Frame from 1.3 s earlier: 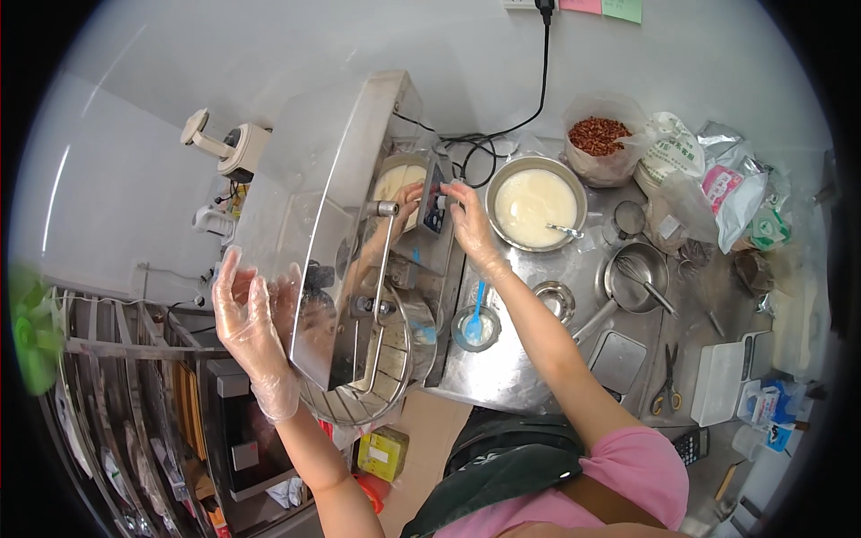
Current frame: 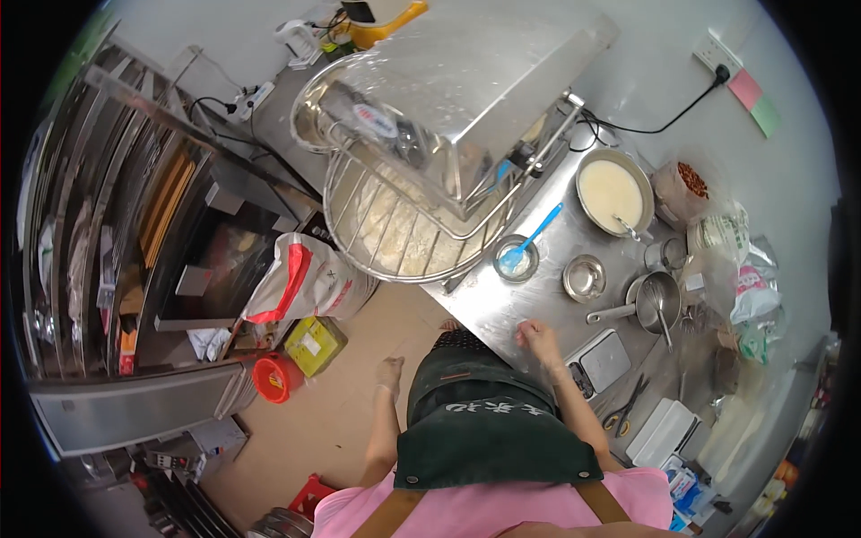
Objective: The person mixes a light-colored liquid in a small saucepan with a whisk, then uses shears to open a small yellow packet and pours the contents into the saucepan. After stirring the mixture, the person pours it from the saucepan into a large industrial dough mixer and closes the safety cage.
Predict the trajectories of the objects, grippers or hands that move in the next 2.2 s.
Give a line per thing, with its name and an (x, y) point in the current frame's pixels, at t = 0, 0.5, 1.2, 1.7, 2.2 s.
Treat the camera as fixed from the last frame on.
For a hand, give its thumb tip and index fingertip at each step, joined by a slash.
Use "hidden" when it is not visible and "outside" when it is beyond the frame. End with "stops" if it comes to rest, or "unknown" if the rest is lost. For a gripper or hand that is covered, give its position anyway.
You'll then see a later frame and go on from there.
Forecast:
left hand: (403, 358)/(399, 362) (397, 376)/(395, 387) (394, 374)/(392, 383) stops

